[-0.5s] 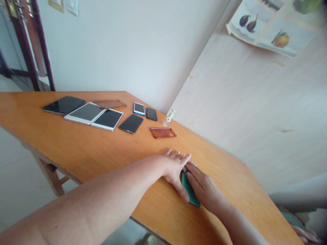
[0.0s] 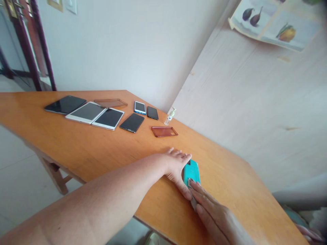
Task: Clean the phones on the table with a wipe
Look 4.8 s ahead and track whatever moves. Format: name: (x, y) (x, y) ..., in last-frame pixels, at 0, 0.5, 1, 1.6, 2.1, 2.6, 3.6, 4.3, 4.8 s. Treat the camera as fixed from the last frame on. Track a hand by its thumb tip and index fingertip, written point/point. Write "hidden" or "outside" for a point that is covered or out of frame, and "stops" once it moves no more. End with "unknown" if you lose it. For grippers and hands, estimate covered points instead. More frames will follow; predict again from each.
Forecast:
teal smartphone: (192, 180) (191, 183) (192, 171) (194, 166) (194, 169) (194, 165) (191, 163) (197, 160) (208, 160)
crumpled grey-white wipe: (192, 191) (192, 176) (192, 163) (196, 160) (202, 162) (201, 161) (199, 162) (207, 165) (212, 167)
left hand: (189, 198)/(193, 155) (191, 197)/(193, 154) (188, 186)/(191, 154) (184, 168)/(191, 162) (182, 171)/(193, 163) (185, 171)/(194, 163) (185, 172)/(191, 158) (202, 175)/(200, 163) (207, 163)/(212, 161)
right hand: (198, 209)/(189, 186) (189, 173)/(186, 159) (193, 179)/(188, 163) (198, 167)/(191, 161) (204, 165)/(199, 165) (203, 162)/(199, 164) (200, 165)/(197, 164) (197, 164)/(199, 154) (211, 154)/(208, 157)

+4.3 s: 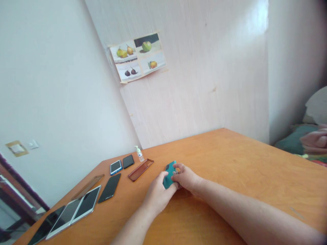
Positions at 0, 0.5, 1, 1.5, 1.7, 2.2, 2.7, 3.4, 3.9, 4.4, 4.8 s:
teal smartphone: (170, 175) (174, 168) (162, 164) (166, 168) (166, 168) (166, 168) (165, 171) (166, 170) stops
crumpled grey-white wipe: (180, 170) (184, 168) (179, 160) (176, 164) (177, 164) (176, 162) (172, 168) (173, 166) (171, 167) (177, 161) (176, 162)
left hand: (177, 184)/(173, 175) (170, 174)/(173, 168) (160, 168)/(161, 163) (164, 173)/(166, 165) (164, 173)/(167, 165) (166, 172)/(168, 165) stops
right hand: (172, 178)/(172, 166) (176, 159)/(176, 164) (177, 155)/(178, 158) (172, 161)/(176, 164) (173, 159)/(177, 162) (171, 162)/(178, 166) (168, 166)/(175, 170) (169, 165)/(175, 169) (169, 165)/(174, 169) (172, 162)/(177, 167) (171, 163)/(176, 168)

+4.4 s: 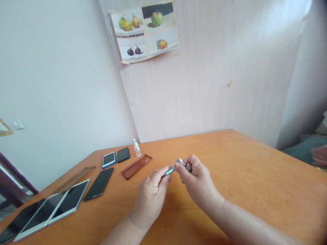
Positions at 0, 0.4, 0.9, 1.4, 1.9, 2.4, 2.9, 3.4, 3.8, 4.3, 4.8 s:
crumpled grey-white wipe: (181, 165) (181, 165) (183, 163) (179, 168) (180, 167) (184, 163) (179, 167) (175, 171) (177, 169) (185, 162) (184, 164)

